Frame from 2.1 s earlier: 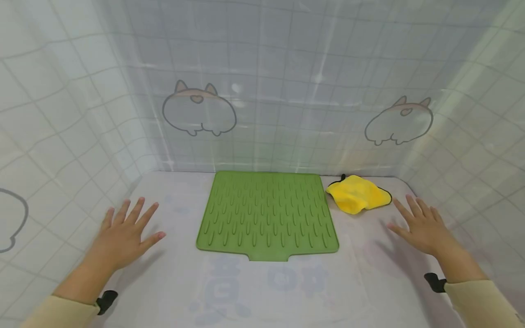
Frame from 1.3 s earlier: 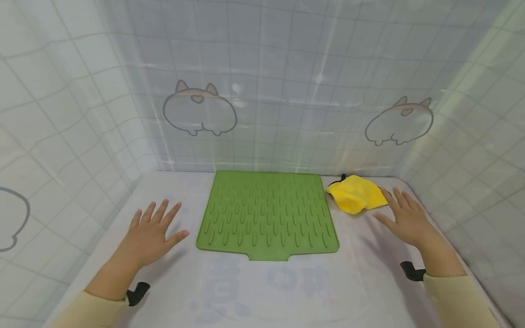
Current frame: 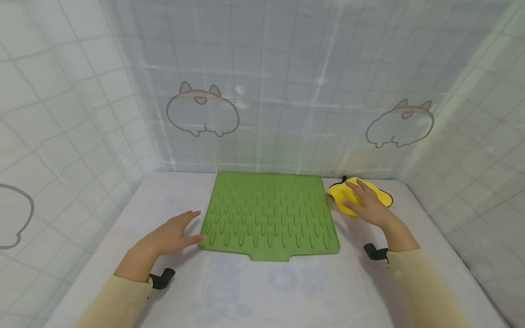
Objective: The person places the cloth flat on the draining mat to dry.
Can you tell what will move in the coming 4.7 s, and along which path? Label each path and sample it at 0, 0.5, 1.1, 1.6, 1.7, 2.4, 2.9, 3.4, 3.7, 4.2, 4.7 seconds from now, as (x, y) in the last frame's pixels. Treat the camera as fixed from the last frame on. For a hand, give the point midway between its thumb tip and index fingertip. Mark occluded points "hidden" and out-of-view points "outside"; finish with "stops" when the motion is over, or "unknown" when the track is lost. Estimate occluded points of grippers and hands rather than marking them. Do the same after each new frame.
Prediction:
yellow cloth with black trim: (356, 195) (361, 194) (363, 194) (364, 193) (363, 193) (356, 196) (347, 197) (341, 193) (336, 191) (327, 191) (309, 184)
right hand: (340, 193) (331, 192) (328, 195) (331, 195) (331, 195) (337, 186) (337, 182) (338, 177) (336, 172) (323, 166) (305, 153)

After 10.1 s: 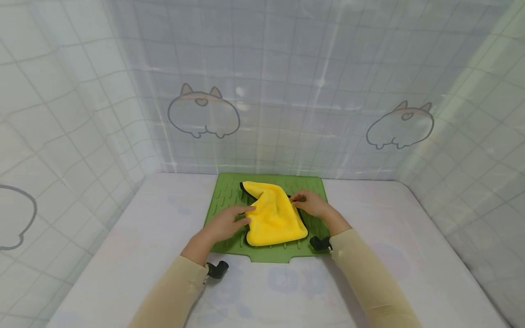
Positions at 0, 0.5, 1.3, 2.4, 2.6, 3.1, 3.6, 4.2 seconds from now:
yellow cloth with black trim: (272, 216) (272, 213) (268, 209) (268, 210) (268, 210) (267, 209) (264, 207) (264, 203)
left hand: (246, 215) (241, 210) (234, 217) (227, 185) (230, 184) (237, 181) (232, 180) (226, 175)
right hand: (285, 203) (291, 196) (303, 192) (304, 209) (303, 210) (296, 217) (296, 211) (307, 194)

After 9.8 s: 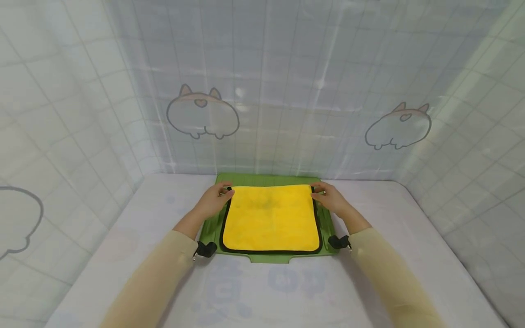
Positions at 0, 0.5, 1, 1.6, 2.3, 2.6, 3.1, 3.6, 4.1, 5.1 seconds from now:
left hand: (226, 188) (228, 187) (222, 195) (224, 207) (227, 195) (227, 184) (229, 182) (228, 186) (227, 187) (240, 190)
right hand: (304, 190) (300, 190) (305, 195) (302, 208) (302, 193) (301, 182) (297, 181) (296, 186) (296, 184) (282, 190)

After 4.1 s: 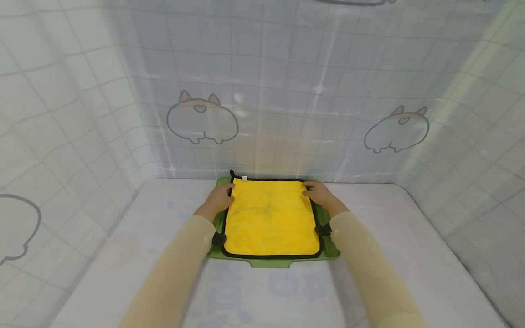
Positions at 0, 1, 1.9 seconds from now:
left hand: (227, 191) (239, 195) unknown
right hand: (295, 188) (282, 194) (284, 204)

